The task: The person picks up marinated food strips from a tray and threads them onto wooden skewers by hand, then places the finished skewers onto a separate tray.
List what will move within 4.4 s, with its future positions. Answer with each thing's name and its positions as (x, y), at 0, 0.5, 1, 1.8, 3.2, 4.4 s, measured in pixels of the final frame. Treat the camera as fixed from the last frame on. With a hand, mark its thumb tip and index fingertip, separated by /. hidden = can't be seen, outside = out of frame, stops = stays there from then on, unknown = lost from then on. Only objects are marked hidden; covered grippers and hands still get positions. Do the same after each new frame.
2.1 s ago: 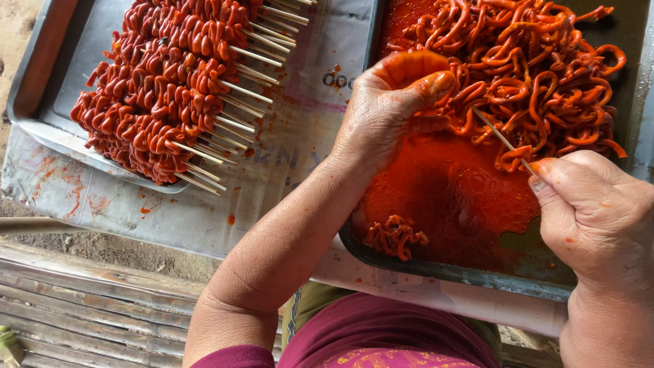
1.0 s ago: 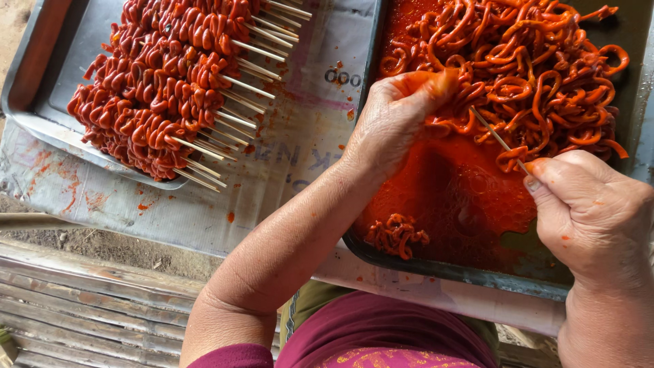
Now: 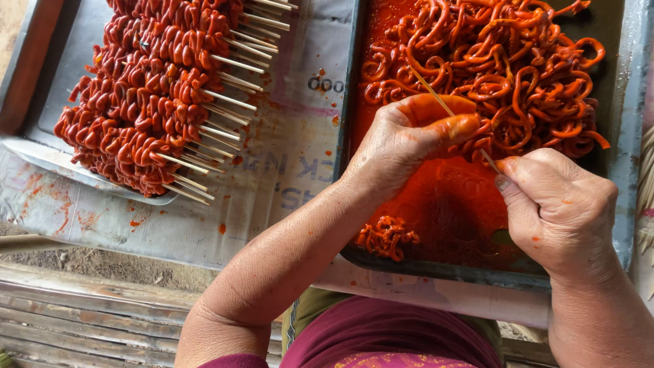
wooden skewer: (455, 119) (459, 125) (537, 85) (582, 83) (595, 76) (559, 81)
red marinated food strip: (479, 140) (491, 153) (558, 132) (594, 129) (603, 110) (579, 127)
red marinated food strip: hidden hidden hidden hidden (442, 170) (412, 183)
left hand: (459, 121)/(470, 111) (482, 150)/(483, 141) (408, 123)/(393, 123) (424, 124)/(413, 118) (452, 137)/(454, 129) (424, 154)/(429, 137)
right hand: (503, 174)/(504, 164) (505, 172)/(509, 168) (581, 177)/(574, 173) (609, 182)/(609, 173) (621, 165)/(618, 160) (603, 180)/(600, 170)

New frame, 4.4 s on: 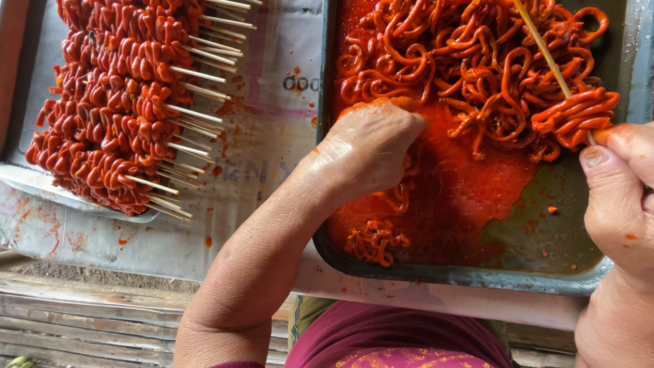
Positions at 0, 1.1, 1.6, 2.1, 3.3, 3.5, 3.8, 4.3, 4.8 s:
wooden skewer: (552, 63) (577, 52) (500, 89) (468, 110) (472, 103) (462, 104) (453, 106) (466, 106) (457, 105)
red marinated food strip: (576, 113) (594, 110) (534, 132) (505, 146) (495, 140) (492, 143) stops
red marinated food strip: (396, 186) (378, 145) (378, 126) (377, 122) (409, 93) (410, 103) (396, 94) (422, 65) (406, 82)
left hand: (407, 154)/(411, 136) (370, 77)/(409, 40) (395, 55)/(390, 38) (384, 37)/(399, 21) (417, 48)/(419, 66) (404, 48)/(411, 87) (397, 53)/(397, 37) (398, 59)/(423, 52) (389, 42)/(412, 48)
right hand: (604, 172)/(600, 161) (612, 167)/(600, 161) (553, 167)/(558, 164) (532, 170)/(537, 165) (513, 162)/(521, 161) (510, 163)/(522, 163) (505, 167)/(514, 167) stops

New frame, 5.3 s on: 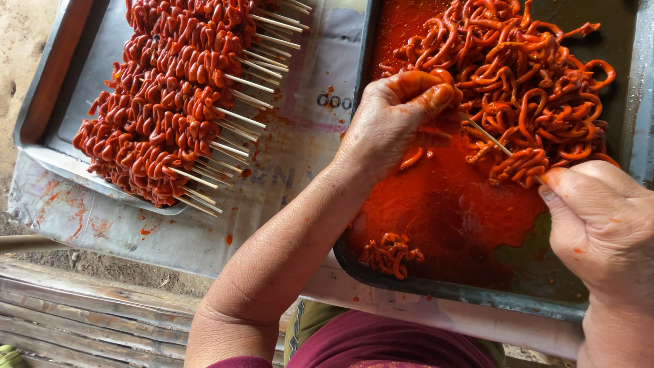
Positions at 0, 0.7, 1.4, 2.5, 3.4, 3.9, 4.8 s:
wooden skewer: (490, 139) (491, 137) (489, 137) (488, 133) (496, 135) (491, 135) (508, 132)
red marinated food strip: (519, 166) (521, 168) (519, 167) (518, 166) (526, 169) (521, 168) (534, 165)
red marinated food strip: (439, 114) (432, 117) (432, 126) (443, 113) (445, 110) (439, 107) (455, 99)
left hand: (446, 87)/(455, 90) (433, 85)/(436, 69) (445, 89)/(456, 88) (431, 79)/(434, 67) (440, 86)/(450, 57) (428, 84)/(431, 74) (446, 87)/(446, 74)
right hand: (539, 179)/(547, 180) (544, 187)/(550, 187) (539, 184)/(545, 184) (539, 188)/(547, 181) (546, 190)/(556, 189) (543, 188)/(549, 188) (557, 193)/(561, 189)

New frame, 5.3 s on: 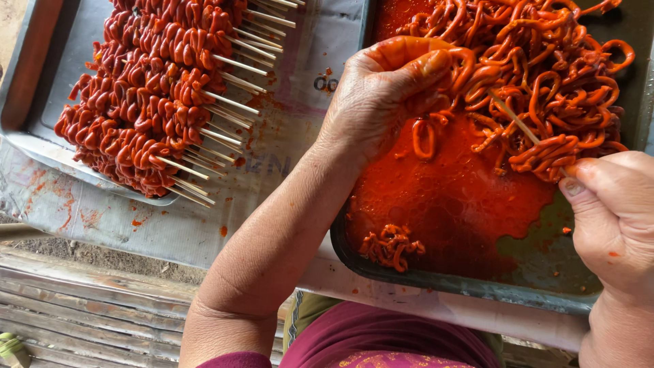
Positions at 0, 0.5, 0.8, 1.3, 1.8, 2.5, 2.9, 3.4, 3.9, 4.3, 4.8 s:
wooden skewer: (518, 121) (514, 124) (509, 124) (501, 131) (501, 130) (514, 119) (513, 119) (498, 125) (503, 128) (508, 129) (516, 124)
red marinated food strip: (546, 155) (545, 158) (544, 158) (536, 161) (531, 160) (536, 152) (535, 151) (526, 156) (532, 156) (535, 161) (542, 156)
red marinated food strip: (463, 80) (464, 85) (462, 86) (455, 95) (465, 97) (480, 90) (479, 89) (462, 89) (466, 93) (479, 94) (472, 91)
left hand: (439, 59)/(448, 51) (444, 63)/(454, 69) (451, 68)/(455, 69) (446, 75)/(452, 80) (460, 81)/(470, 82) (466, 70)/(457, 85) (445, 77)/(458, 78) (434, 63)/(446, 58) (443, 71)/(451, 66) (448, 70)/(467, 65) (444, 67)/(456, 54)
right hand: (567, 184)/(573, 179) (566, 184)/(570, 182) (568, 185)/(568, 182) (560, 185)/(561, 186) (554, 183)/(560, 183) (557, 177)/(565, 180) (558, 177)/(564, 178) (547, 178)/(556, 179) (556, 179)/(561, 177) (553, 183)/(565, 182) (565, 185)/(569, 181)

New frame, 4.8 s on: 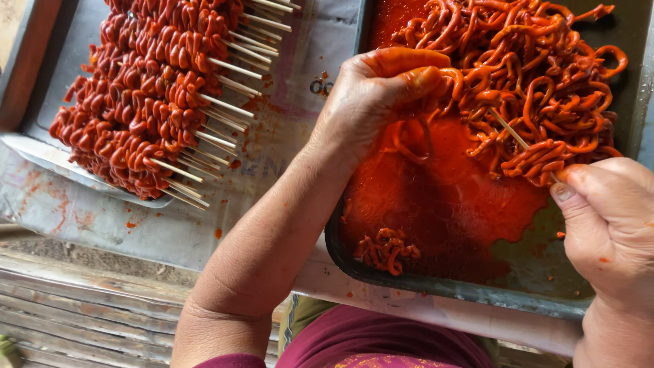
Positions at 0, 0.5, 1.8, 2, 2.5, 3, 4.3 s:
wooden skewer: (509, 129) (494, 136) (489, 141) (499, 131) (499, 130) (495, 129) (508, 131)
red marinated food strip: (535, 160) (525, 165) (514, 166) (522, 160) (523, 161) (522, 161) (534, 159)
red marinated food strip: (465, 96) (453, 103) (464, 113) (470, 102) (465, 101) (468, 98) (472, 96)
left hand: (437, 72)/(449, 59) (437, 76)/(439, 62) (454, 93)/(466, 91) (448, 74)/(464, 84) (435, 69)/(452, 81) (430, 68)/(438, 54) (443, 92)/(458, 74)
right hand: (558, 190)/(562, 186) (547, 187)/(552, 187) (535, 189)/(541, 189) (544, 186)/(548, 184) (547, 191)/(553, 189) (542, 182)/(549, 181) (557, 190)/(564, 188)

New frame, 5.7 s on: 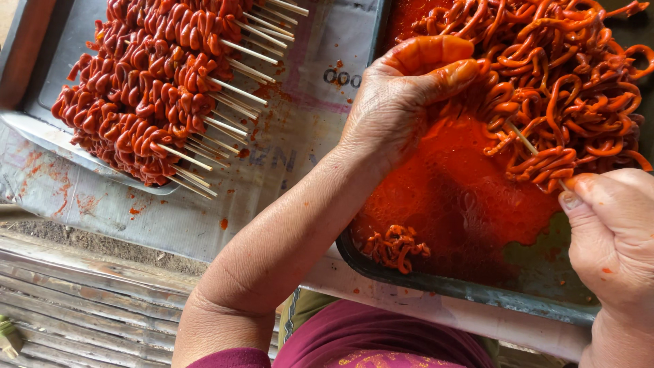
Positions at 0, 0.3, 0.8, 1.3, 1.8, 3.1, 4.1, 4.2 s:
left hand: (459, 65)/(462, 47) (461, 71)/(477, 61) (485, 83)/(493, 81) (493, 102)/(495, 71) (489, 80)/(500, 77) (460, 59)/(475, 63) (460, 63)/(467, 50) (456, 65)/(462, 51)
right hand: (567, 201)/(569, 196) (562, 194)/(567, 193) (557, 193)/(565, 193) (561, 195)/(569, 191) (563, 189)/(570, 189) (571, 185)/(576, 183) stops

